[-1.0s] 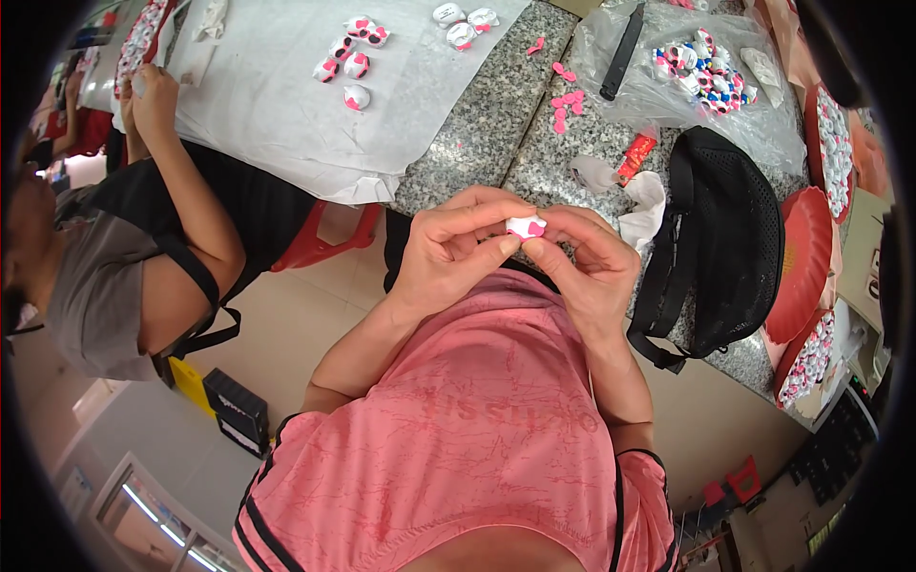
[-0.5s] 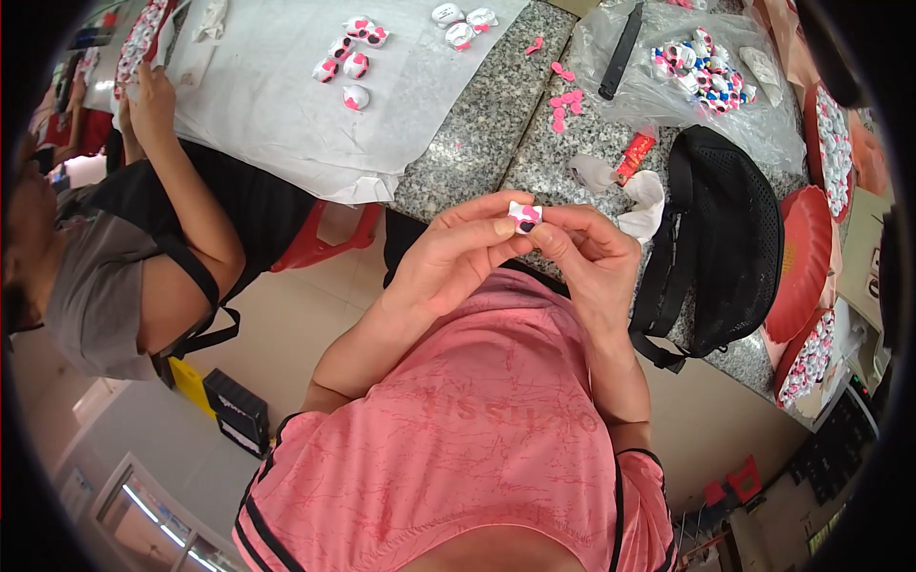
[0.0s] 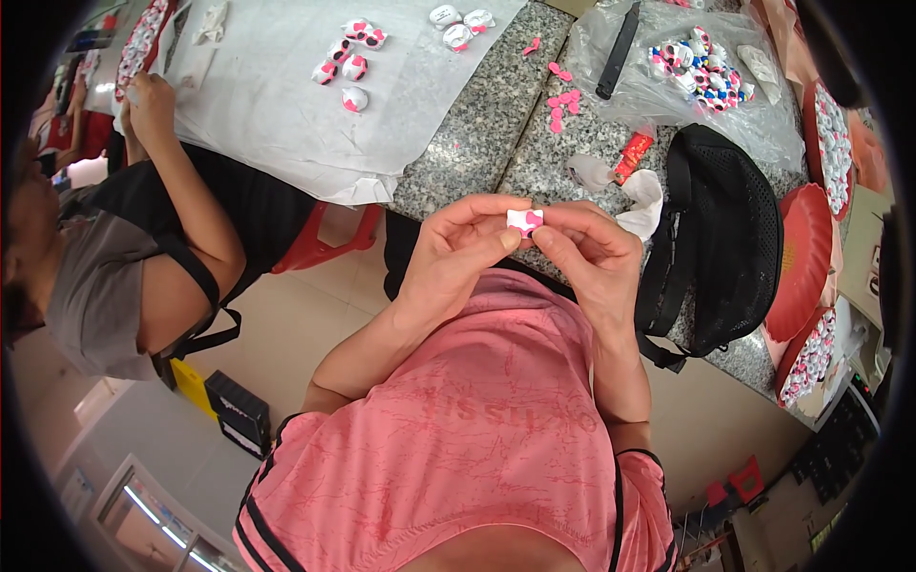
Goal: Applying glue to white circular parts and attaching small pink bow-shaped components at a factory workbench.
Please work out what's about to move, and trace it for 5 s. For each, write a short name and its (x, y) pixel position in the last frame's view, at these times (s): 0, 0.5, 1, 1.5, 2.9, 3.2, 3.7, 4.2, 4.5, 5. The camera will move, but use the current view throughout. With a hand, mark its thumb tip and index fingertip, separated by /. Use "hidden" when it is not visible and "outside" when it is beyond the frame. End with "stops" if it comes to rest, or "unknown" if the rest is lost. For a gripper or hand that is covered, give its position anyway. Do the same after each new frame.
small white round part with pink and black markings: (525, 223) (526, 227) (539, 227) (538, 227) (547, 239) (546, 241) (544, 233) (539, 232) (543, 240) (538, 241)
left hand: (513, 238)/(526, 208) (519, 247)/(528, 212) (531, 246)/(545, 215) (529, 247)/(543, 212) (534, 259)/(551, 226) (533, 260)/(551, 228) (533, 253)/(551, 219) (536, 250)/(544, 213) (546, 273)/(550, 222) (545, 275)/(546, 217)
right hand: (544, 235)/(541, 212) (546, 243)/(544, 216) (547, 244)/(553, 212) (549, 247)/(559, 215) (558, 257)/(565, 228) unknown

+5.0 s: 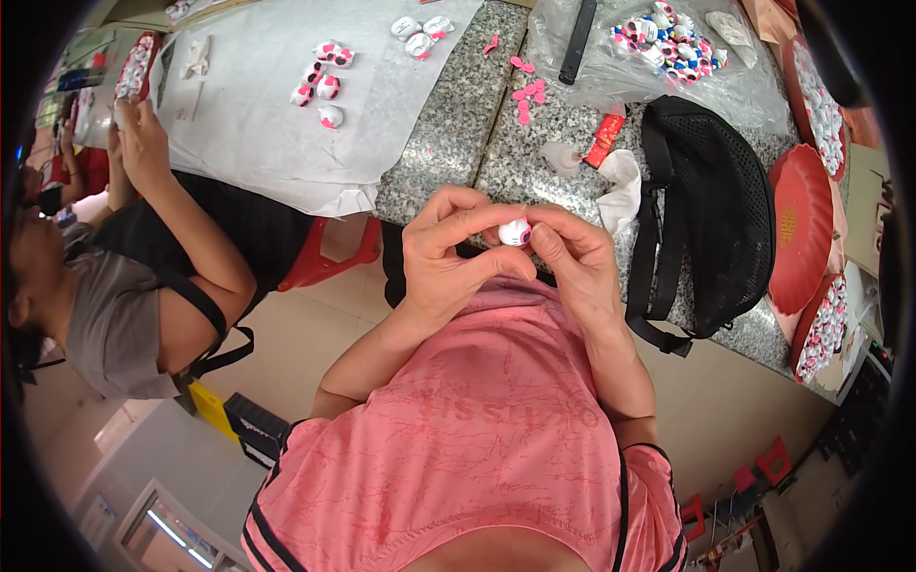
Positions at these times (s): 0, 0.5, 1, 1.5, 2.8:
small white round part with pink and black markings: (515, 233) (519, 226) (521, 225) (531, 222) (532, 213)
left hand: (528, 266)/(520, 209) (513, 238)/(521, 202) (514, 235)/(525, 199) (510, 224)/(524, 195) (507, 217)/(514, 197)
right hand: (537, 232)/(523, 214) (528, 248)/(539, 217) (524, 248)/(539, 218) (525, 245)/(546, 208) (531, 238)/(537, 193)

